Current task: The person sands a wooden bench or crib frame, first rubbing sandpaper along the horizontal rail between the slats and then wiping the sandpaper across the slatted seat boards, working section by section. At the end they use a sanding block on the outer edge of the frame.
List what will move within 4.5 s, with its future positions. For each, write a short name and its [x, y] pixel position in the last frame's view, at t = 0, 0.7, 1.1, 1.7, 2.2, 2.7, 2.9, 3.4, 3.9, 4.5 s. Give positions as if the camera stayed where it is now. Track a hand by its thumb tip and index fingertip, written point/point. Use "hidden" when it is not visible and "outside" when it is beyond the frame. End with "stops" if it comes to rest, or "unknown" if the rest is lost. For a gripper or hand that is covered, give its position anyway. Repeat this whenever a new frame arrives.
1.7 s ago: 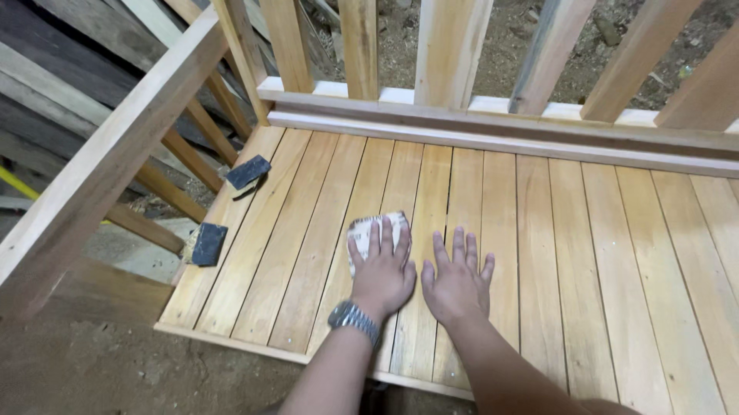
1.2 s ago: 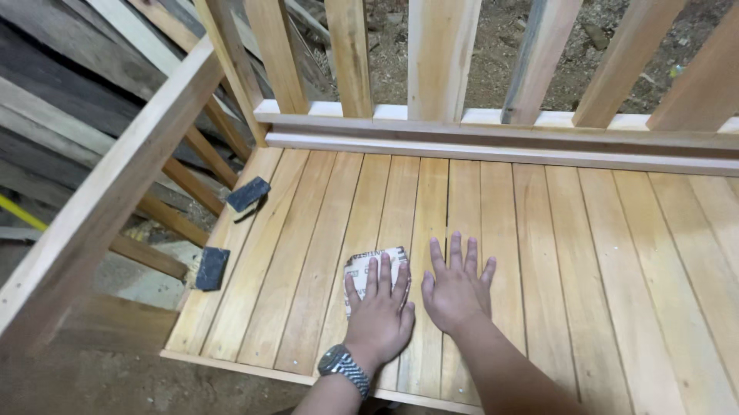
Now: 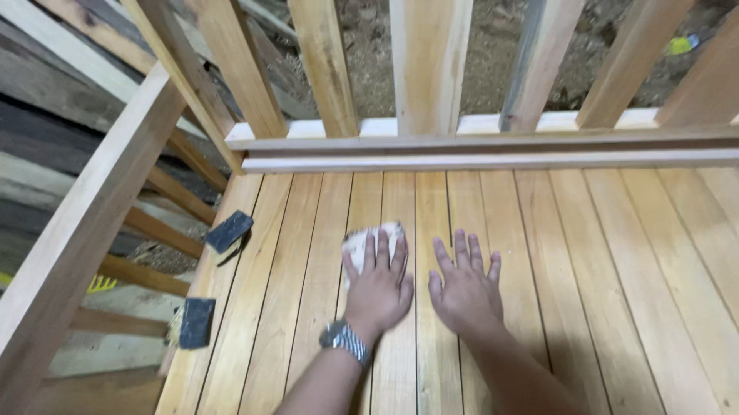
folded sandpaper sheet with white printed backing: [373, 251] [350, 203] [351, 216] [354, 196] [350, 210] [343, 197] [344, 205] [361, 215] [372, 212] [381, 198]
left hand: [407, 276]/[397, 238] [381, 217]/[372, 191] [373, 236]/[372, 201] [374, 221]/[379, 185] [374, 227]/[371, 191] [361, 220]/[365, 185] [363, 229]/[369, 194] [390, 235]/[390, 202] [401, 229]/[402, 195] [412, 217]/[412, 185]

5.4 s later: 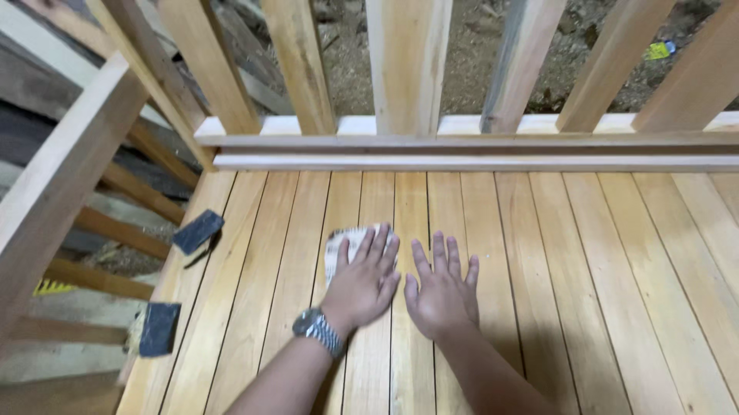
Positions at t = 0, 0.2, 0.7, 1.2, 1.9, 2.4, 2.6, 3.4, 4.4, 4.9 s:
folded sandpaper sheet with white printed backing: [358, 254] [357, 213] [316, 240] [317, 267] [319, 231] [315, 223] [305, 243] [277, 207] [267, 217] [275, 229]
left hand: [395, 272]/[392, 233] [395, 228]/[386, 195] [354, 249]/[348, 218] [355, 281]/[347, 244] [357, 244]/[348, 211] [345, 241]/[345, 208] [332, 262]/[337, 228] [309, 213]/[291, 185] [303, 221]/[287, 191] [311, 234]/[298, 202]
right hand: [410, 278]/[416, 239] [411, 277]/[419, 239] [415, 276]/[422, 238] [415, 274]/[421, 237] [365, 259]/[380, 223] stops

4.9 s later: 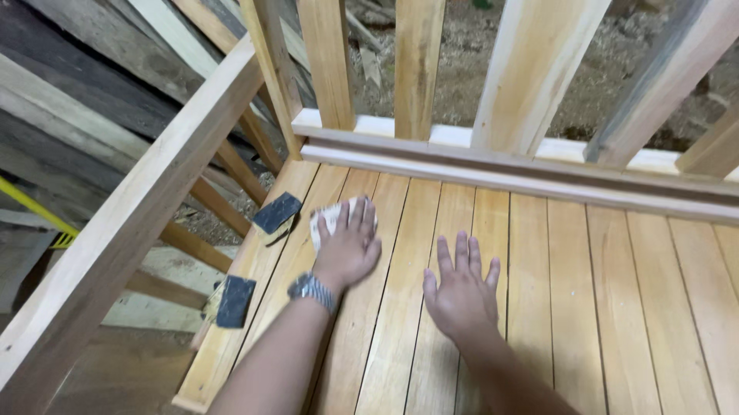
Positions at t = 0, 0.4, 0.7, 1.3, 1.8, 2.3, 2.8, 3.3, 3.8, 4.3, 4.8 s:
folded sandpaper sheet with white printed backing: [343, 226] [356, 240] [365, 202] [381, 206] [364, 233] [360, 248] [344, 263] [336, 272] [334, 233] [328, 235] [313, 251]
left hand: [377, 238]/[368, 203] [386, 261]/[386, 221] [395, 221]/[393, 188] [415, 224]/[411, 190] [400, 251]/[393, 215] [393, 265]/[389, 227] [379, 277]/[371, 239] [373, 288]/[366, 248] [368, 252]/[364, 216] [363, 254]/[356, 219] [347, 271]/[343, 234]

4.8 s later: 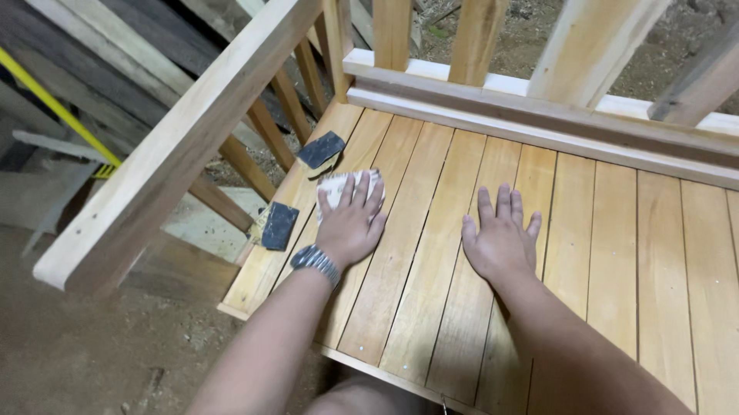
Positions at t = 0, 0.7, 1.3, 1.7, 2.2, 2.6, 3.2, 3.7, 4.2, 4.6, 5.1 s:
folded sandpaper sheet with white printed backing: [349, 197] [350, 214] [347, 214] [327, 277] [316, 294] [312, 298] [271, 289] [296, 298] [324, 306] [323, 303] [325, 283]
left hand: [381, 220]/[379, 185] [381, 239]/[381, 202] [373, 242]/[377, 204] [354, 305]/[360, 261] [337, 319]/[346, 275] [331, 326]/[339, 281] [308, 308]/[301, 267] [327, 323]/[321, 285] [341, 330]/[335, 283] [341, 325]/[335, 276] [339, 308]/[335, 264]
right hand: [467, 221]/[486, 189] [394, 256]/[406, 217] [397, 257]/[408, 217] [397, 254]/[406, 215] [400, 248]/[410, 212] [387, 292]/[394, 252] [388, 291]/[395, 250] [389, 293]/[394, 251] [387, 293]/[393, 251] [393, 290]/[397, 249] [390, 273]/[399, 233]

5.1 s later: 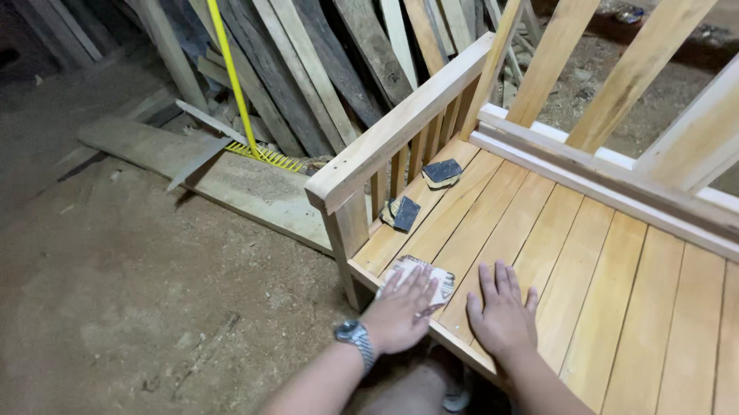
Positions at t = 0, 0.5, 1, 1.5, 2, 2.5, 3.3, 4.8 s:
folded sandpaper sheet with white printed backing: [416, 285] [419, 281] [316, 254] [326, 234] [338, 234] [344, 225] [350, 235] [346, 243]
left hand: [425, 308]/[426, 272] [435, 304]/[437, 268] [329, 252]/[316, 230] [330, 230]/[332, 213] [355, 236]/[339, 218] [373, 231]/[387, 232] [372, 236]/[353, 224] [364, 244]/[321, 225]
right hand: [471, 295]/[485, 264] [467, 295]/[481, 266] [425, 285]/[436, 253] [411, 282]/[420, 247] [412, 276]/[422, 241] [401, 232]/[410, 229] [419, 191]/[403, 191] [404, 181]/[381, 180]

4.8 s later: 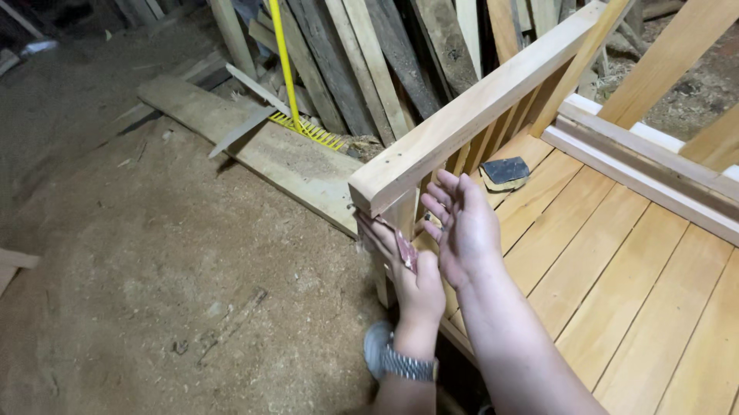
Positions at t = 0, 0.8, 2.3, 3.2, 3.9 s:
folded sandpaper sheet with white printed backing: [388, 242] [384, 235] [428, 198] [438, 195] [442, 191]
left hand: [407, 247]/[361, 218] [412, 244]/[380, 216] [368, 193]/[395, 188] [385, 197]/[401, 190] [386, 201]/[400, 193]
right hand: [467, 180]/[436, 174] [453, 196]/[437, 196] [414, 218]/[424, 180] [418, 227]/[420, 179] [418, 229]/[427, 166]

